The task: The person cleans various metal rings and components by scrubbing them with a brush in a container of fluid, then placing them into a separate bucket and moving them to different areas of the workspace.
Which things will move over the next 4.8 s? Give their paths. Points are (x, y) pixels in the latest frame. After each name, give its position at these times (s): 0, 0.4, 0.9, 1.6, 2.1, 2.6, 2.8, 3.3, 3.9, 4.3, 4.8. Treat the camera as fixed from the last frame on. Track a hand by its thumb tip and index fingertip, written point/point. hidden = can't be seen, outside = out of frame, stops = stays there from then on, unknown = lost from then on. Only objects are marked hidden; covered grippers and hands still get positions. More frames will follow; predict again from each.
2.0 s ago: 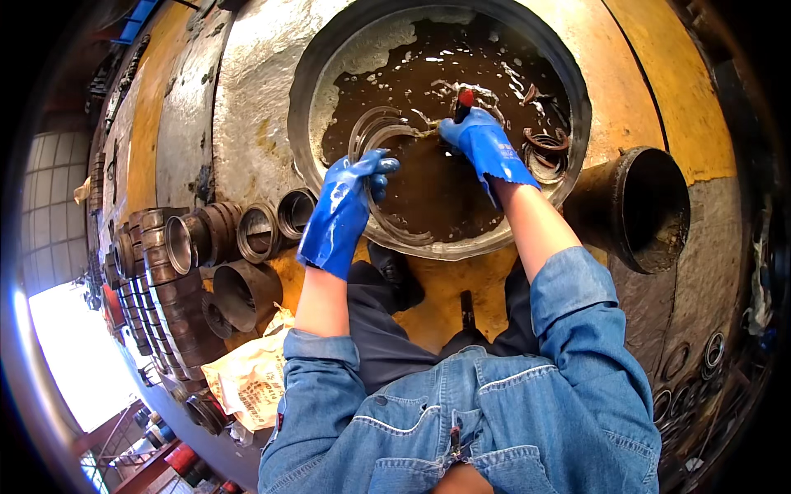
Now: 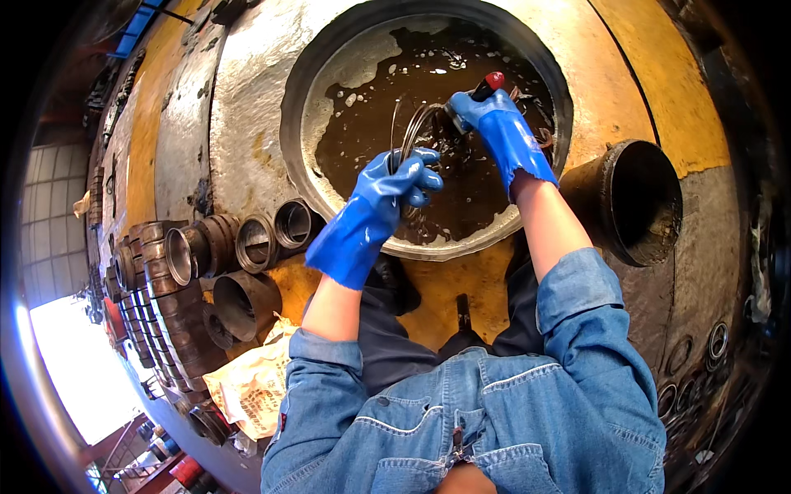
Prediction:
red-tipped scrub brush: (478, 95) (491, 95) (433, 100) (460, 107) (509, 94) (393, 123) (443, 100) (450, 94) (498, 95) (433, 98) (430, 94)
bunch of thin metal rings: (418, 148) (401, 167) (386, 169) (393, 169) (400, 141) (381, 182) (384, 172) (389, 168) (391, 127) (380, 166) (380, 166)
left hand: (420, 162)/(431, 154) (378, 161)/(393, 160) (373, 169)/(376, 160) (380, 160)/(386, 157) (415, 167)/(414, 152) (371, 159)/(375, 150) (367, 165)/(374, 161) (375, 167)/(379, 158) (416, 164)/(426, 151) (373, 162)/(379, 159) (376, 164)/(379, 156)
right hand: (464, 100)/(471, 113) (467, 100)/(474, 115) (419, 105)/(420, 119) (442, 118)/(450, 125) (491, 95)/(498, 104) (379, 126)/(394, 133) (415, 104)/(432, 114) (429, 104)/(434, 121) (482, 98)/(487, 108) (400, 111)/(396, 120) (398, 104)/(399, 118)

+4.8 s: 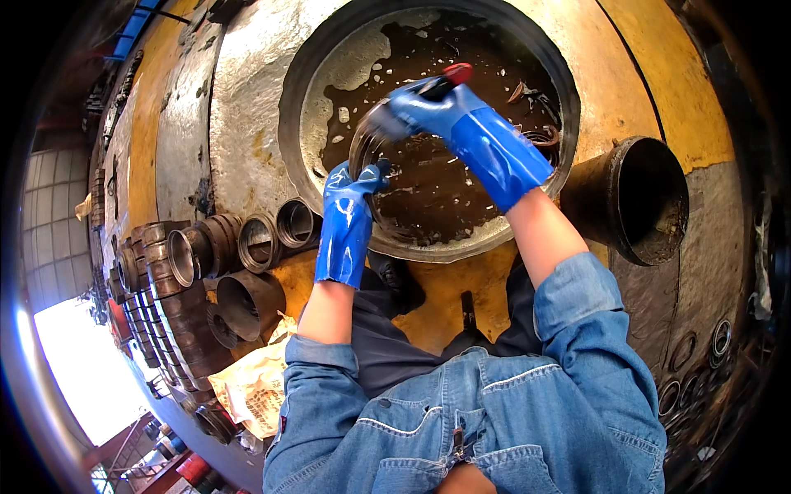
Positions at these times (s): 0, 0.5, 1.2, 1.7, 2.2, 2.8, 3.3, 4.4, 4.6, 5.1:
red-tipped scrub brush: (430, 93) (462, 105) (504, 89) (450, 86) (427, 95) (454, 93) (440, 95) (498, 90) (512, 92) (409, 107)
bunch of thin metal rings: (381, 167) (395, 173) (403, 163) (402, 159) (385, 169) (384, 171) (387, 162) (408, 137) (413, 125) (375, 192)
left hand: (377, 165)/(380, 157) (384, 163)/(390, 156) (376, 152)/(396, 153) (375, 164)/(378, 158) (373, 163)/(378, 156) (355, 151)/(363, 154) (360, 154)/(362, 151) (410, 155)/(421, 145) (422, 172)/(428, 156) (359, 155)/(366, 155)
right hand: (397, 104)/(399, 117) (449, 121)/(458, 125) (480, 90)/(485, 103) (404, 107)/(413, 119) (404, 110)/(419, 122) (432, 101)/(445, 119) (415, 101)/(425, 113) (480, 96)/(483, 104) (492, 96)/(497, 101) (390, 122)/(401, 133)

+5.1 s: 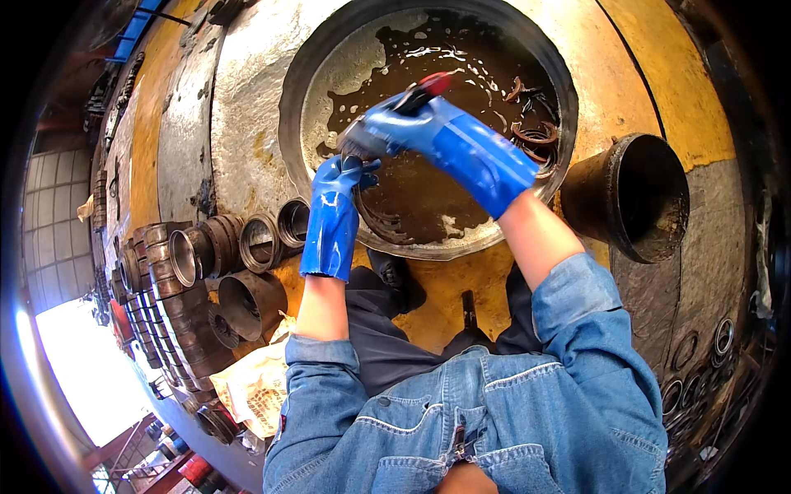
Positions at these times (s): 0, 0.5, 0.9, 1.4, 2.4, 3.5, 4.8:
red-tipped scrub brush: (405, 106) (390, 112) (459, 108) (502, 92) (441, 89) (403, 107) (501, 90)
bunch of thin metal rings: (373, 191) (368, 194) (390, 180) (388, 149) (390, 171) (380, 187) (409, 130)
left hand: (356, 155)/(364, 155) (362, 161)/(366, 156) (376, 160)/(385, 158) (400, 161)/(413, 152) (381, 162)/(386, 154) (374, 158)/(375, 145) (418, 165)/(416, 147)
right hand: (386, 122)/(397, 132) (377, 118)/(381, 126) (444, 125)/(451, 130) (486, 96)/(487, 102) (408, 109)/(419, 124) (383, 118)/(399, 126) (487, 95)/(493, 105)

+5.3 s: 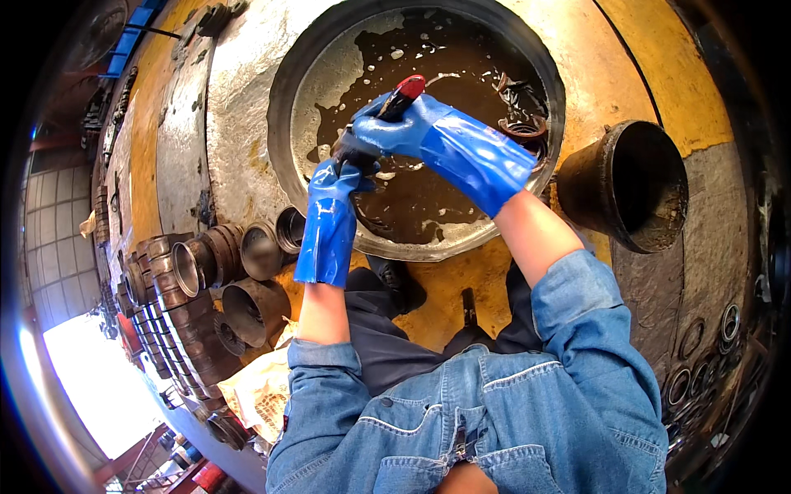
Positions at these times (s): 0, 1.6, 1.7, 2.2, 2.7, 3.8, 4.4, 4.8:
red-tipped scrub brush: (389, 111) (411, 137) (414, 142) (424, 149) (425, 152) (422, 181) (411, 182) (429, 175)
bunch of thin metal rings: (365, 191) (380, 143) (386, 139) (399, 150) (395, 184) stops
left hand: (357, 155)/(364, 151) (340, 142)/(368, 133) (341, 135)/(370, 130) (360, 147)/(385, 140) (359, 163)/(382, 161) (377, 187)/(382, 179) (390, 138)/(396, 140) (385, 197)/(388, 187)
right hand: (367, 121)/(372, 126) (406, 143)/(411, 136) (400, 166)/(407, 169) (414, 176)/(419, 183) (412, 176)/(426, 176) (429, 221)/(413, 220) (416, 203)/(423, 193) (435, 219)/(422, 219)

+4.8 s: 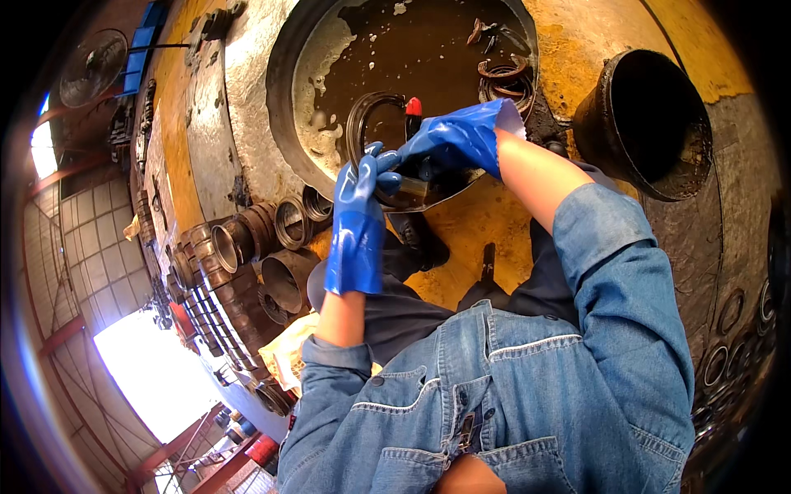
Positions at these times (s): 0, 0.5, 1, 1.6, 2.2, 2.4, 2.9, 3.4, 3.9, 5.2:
red-tipped scrub brush: (413, 130) (412, 134) (409, 135) (392, 115) (416, 109) (457, 83) (446, 75) (434, 68) (423, 61) (423, 61)
bunch of thin metal rings: (383, 146) (399, 146) (398, 143) (372, 147) (368, 126) (360, 121) (339, 110) (323, 116) (317, 108) (356, 103)
left hand: (369, 156)/(377, 146) (385, 101)/(401, 111) (365, 148)/(385, 140) (317, 110)/(346, 105) (320, 115)/(352, 108) (312, 123)/(343, 109) (276, 136)/(286, 119) (281, 135)/(296, 115) (271, 141)/(274, 125) (290, 131)/(310, 103)
right hand: (423, 171)/(413, 173) (417, 161)/(428, 149) (421, 171)/(413, 175) (389, 110)/(371, 100) (406, 131)/(419, 138) (440, 86)/(458, 88) (404, 66)/(429, 83) (416, 55)/(412, 70) (418, 51)/(414, 63) (410, 74)/(413, 82)

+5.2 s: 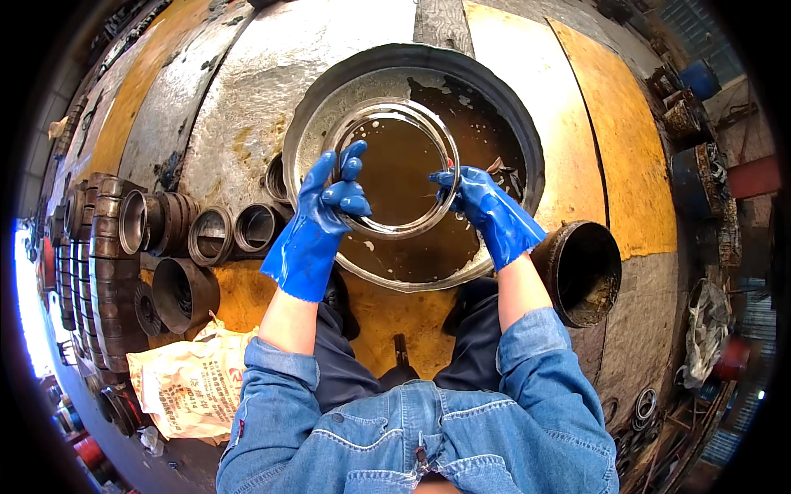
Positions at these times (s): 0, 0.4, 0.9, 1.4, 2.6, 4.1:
bunch of thin metal rings: (391, 169) (388, 171) (373, 151) (397, 139) (157, 243) (209, 235)
single thin metal ring: (399, 167) (396, 171) (399, 150) (489, 133) (434, 139) (483, 171)
left hand: (326, 154)/(361, 145) (343, 162)/(362, 156) (328, 146)/(354, 138) (337, 111)/(354, 113) (142, 215)/(163, 202) (230, 252)/(226, 249)
right hand: (440, 173)/(434, 179) (442, 179)/(447, 189) (471, 158)/(463, 152) (514, 167)/(505, 160) (479, 144)/(474, 139) (527, 173)/(517, 165)

